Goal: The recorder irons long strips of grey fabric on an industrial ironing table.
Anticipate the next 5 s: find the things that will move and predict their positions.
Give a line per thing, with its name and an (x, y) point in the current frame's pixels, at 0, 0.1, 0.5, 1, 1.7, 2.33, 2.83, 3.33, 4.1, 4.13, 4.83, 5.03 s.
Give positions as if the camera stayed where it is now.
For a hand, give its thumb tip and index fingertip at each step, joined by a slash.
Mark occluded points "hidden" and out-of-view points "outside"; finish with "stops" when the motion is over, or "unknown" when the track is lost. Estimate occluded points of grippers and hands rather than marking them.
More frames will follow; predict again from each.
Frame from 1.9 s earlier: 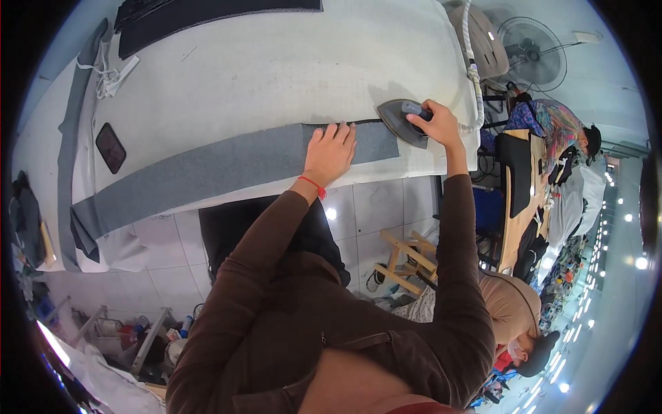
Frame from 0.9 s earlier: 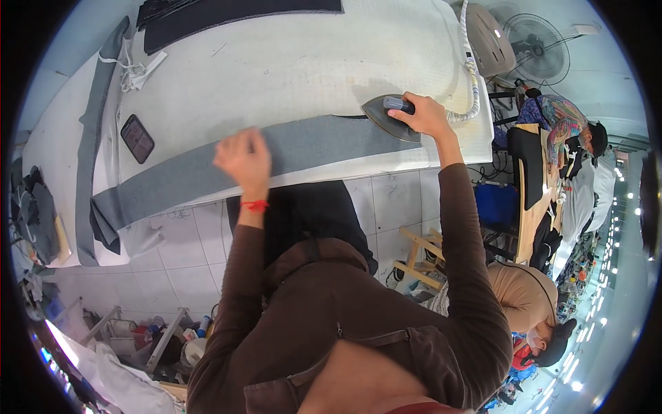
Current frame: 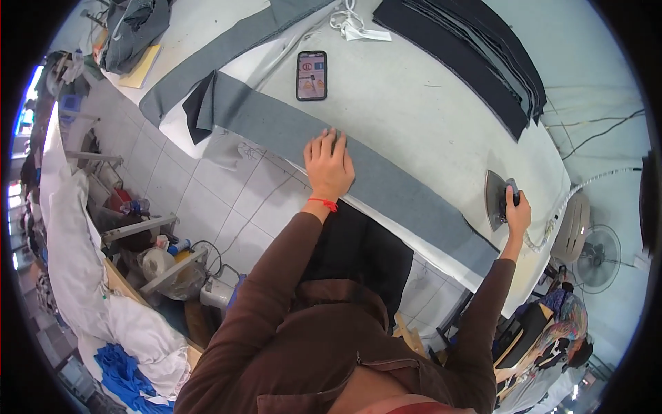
long grey fabric strip: (331, 160) (331, 160) (331, 160) (331, 160) (331, 160) (331, 160) (331, 160) (331, 160) (375, 181) stops
left hand: (344, 151)/(343, 134) (345, 153)/(344, 134) (344, 156)/(344, 137) (340, 159)/(337, 137) (328, 237)/(314, 215) (316, 302)/(306, 308) (286, 263)/(279, 270) (331, 206)/(326, 201) (442, 205)/(448, 197) (443, 205)/(449, 198) (441, 216)/(448, 211) (438, 219)/(444, 211)
right hand: (508, 187)/(514, 195) (506, 183)/(520, 183) (407, 224)/(421, 201) (403, 220)/(417, 198) (412, 212)/(424, 194) (415, 263)/(427, 242) (417, 260)/(428, 241) (460, 253)/(474, 245) (456, 213)/(459, 209) (456, 213)/(458, 209) (451, 223)/(454, 214) (447, 226)/(453, 213)

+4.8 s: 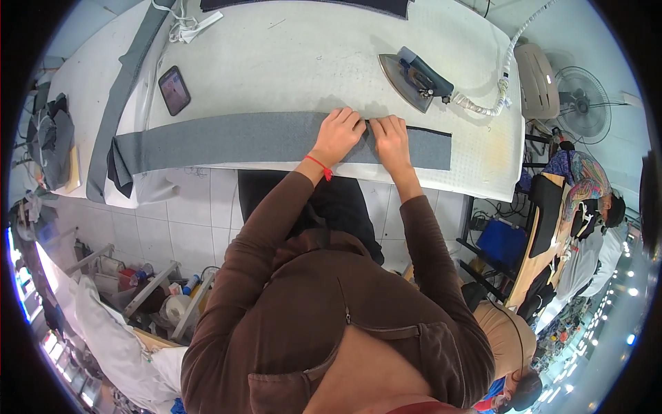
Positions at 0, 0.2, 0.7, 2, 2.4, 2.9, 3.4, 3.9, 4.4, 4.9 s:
steam iron: (412, 79) (412, 79) (412, 79) (412, 79) (412, 79) (412, 79) (412, 79) (412, 79) (411, 78) (430, 100)
left hand: (357, 131)/(361, 122) (357, 135)/(360, 124) (365, 139)/(371, 119) (366, 143)/(370, 122) (367, 140)/(374, 119) (365, 144)/(376, 122) (366, 143)/(373, 119) (368, 142)/(383, 122) (375, 145)/(382, 125) (374, 145)/(381, 126)
right hand: (373, 132)/(371, 121) (371, 137)/(369, 121) (373, 141)/(374, 124) (440, 130)/(445, 131) (389, 127)/(388, 121) (380, 141)/(377, 122) (384, 129)/(384, 121) (389, 138)/(387, 126) (434, 69)/(444, 66) (436, 87)/(452, 101)

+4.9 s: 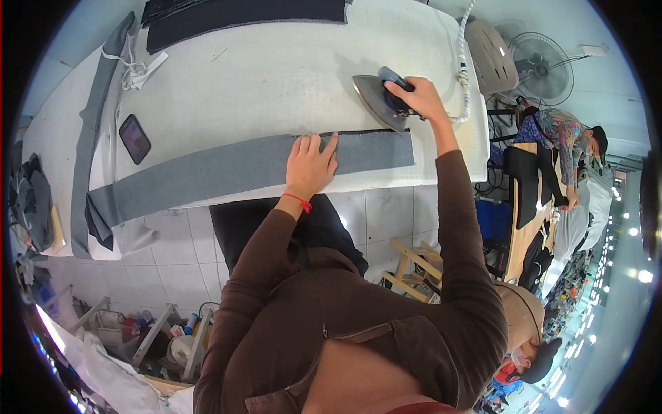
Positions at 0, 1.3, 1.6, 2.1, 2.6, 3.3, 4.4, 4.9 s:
steam iron: (383, 99) (343, 136) (336, 137) (323, 139) (313, 140) (297, 144) (413, 104) (427, 105)
long grey fabric strip: (243, 168) (232, 168) (231, 168) (230, 170) (226, 172) (223, 176) (235, 170) (244, 168)
left hand: (334, 156)/(336, 136) (279, 140)/(279, 137) (272, 149)/(278, 140) (264, 152)/(271, 142) (237, 158)/(242, 148) (227, 166)/(231, 156) (220, 162)/(226, 153) (226, 150)/(222, 148)
right hand: (385, 85)/(405, 96) (332, 128)/(353, 126) (325, 131)/(349, 129) (309, 133)/(336, 131) (299, 134)/(329, 134) (283, 139)/(310, 131) (420, 83)/(438, 83) (411, 144)/(422, 150)

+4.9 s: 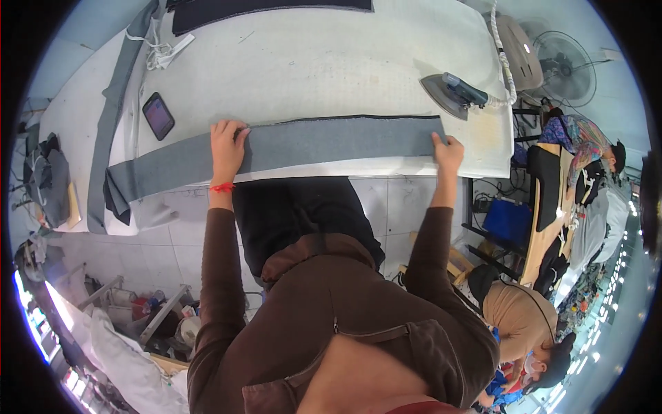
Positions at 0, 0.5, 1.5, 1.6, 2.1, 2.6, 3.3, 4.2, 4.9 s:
long grey fabric strip: (264, 148) (291, 146) (217, 158) (236, 152) (260, 151) (271, 149) (278, 148) (276, 149) (265, 150)
left hand: (246, 130)/(243, 127) (238, 137)/(227, 126) (95, 168)/(91, 161) (146, 144)/(135, 131) (306, 127)/(305, 118) (322, 133)/(328, 125) (339, 143)/(336, 124) (343, 142)/(348, 122) (353, 144)/(352, 121)
right hand: (432, 134)/(443, 141) (469, 142)/(480, 145) (378, 132)/(386, 118) (382, 135)/(391, 121) (352, 122)/(352, 113) (345, 129)/(340, 124) (343, 142)/(343, 128) (364, 131)/(360, 121) (439, 83)/(446, 78)

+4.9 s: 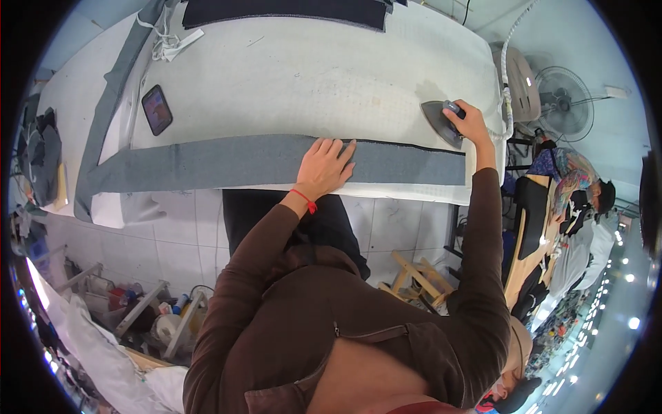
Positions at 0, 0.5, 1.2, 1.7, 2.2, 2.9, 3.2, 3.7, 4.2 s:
steam iron: (445, 121) (420, 127) (369, 142) (347, 144) (326, 145) (297, 146) (330, 99) (364, 71) (364, 71)
long grey fabric strip: (265, 159) (265, 159) (266, 160) (258, 159) (252, 161) (243, 159) (249, 157) (255, 162) (289, 161)
left hand: (352, 163)/(354, 140) (350, 162)/(353, 142) (314, 145)/(317, 134) (281, 151)/(290, 140) (256, 148)/(262, 138) (216, 150)/(220, 140) (212, 144)/(216, 134) (236, 145)/(229, 130) (284, 142)/(277, 137)
right hand: (444, 110)/(450, 106) (428, 124)/(437, 126) (364, 138)/(382, 133) (340, 140)/(361, 136) (317, 139)/(342, 139) (281, 141)/(309, 136) (318, 83)/(338, 75) (458, 167)/(470, 171) (470, 163)/(473, 171)

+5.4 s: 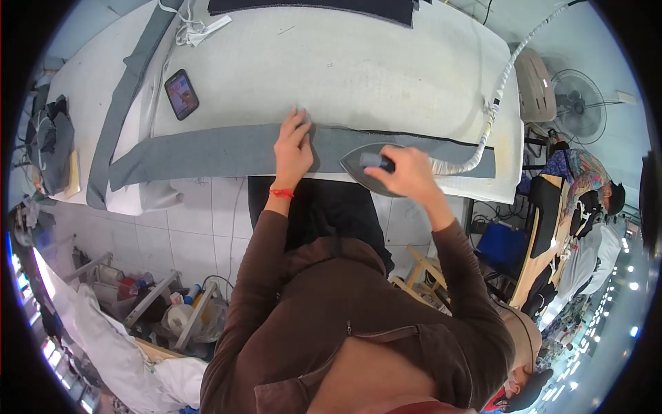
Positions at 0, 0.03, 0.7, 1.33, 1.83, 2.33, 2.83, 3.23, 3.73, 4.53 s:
steam iron: (374, 168) (372, 166) (394, 86) (424, 137) (402, 139) (391, 138) (373, 136) (366, 136) (357, 135) (380, 74)
left hand: (305, 135)/(310, 122) (301, 133)/(306, 120) (218, 148)/(207, 140) (341, 142)/(350, 130) (332, 143)/(342, 131) (333, 139)/(342, 127) (329, 136)/(340, 125) (315, 129)/(320, 126) (310, 137)/(319, 130) (315, 134)/(318, 126)
right hand: (368, 165)/(388, 158) (363, 173)/(382, 166) (385, 64)/(401, 71) (425, 124)/(437, 128) (401, 122)/(418, 127) (389, 120)/(408, 126) (371, 117)/(392, 127) (364, 117)/(386, 126) (351, 114)/(376, 125) (497, 150)/(505, 153)

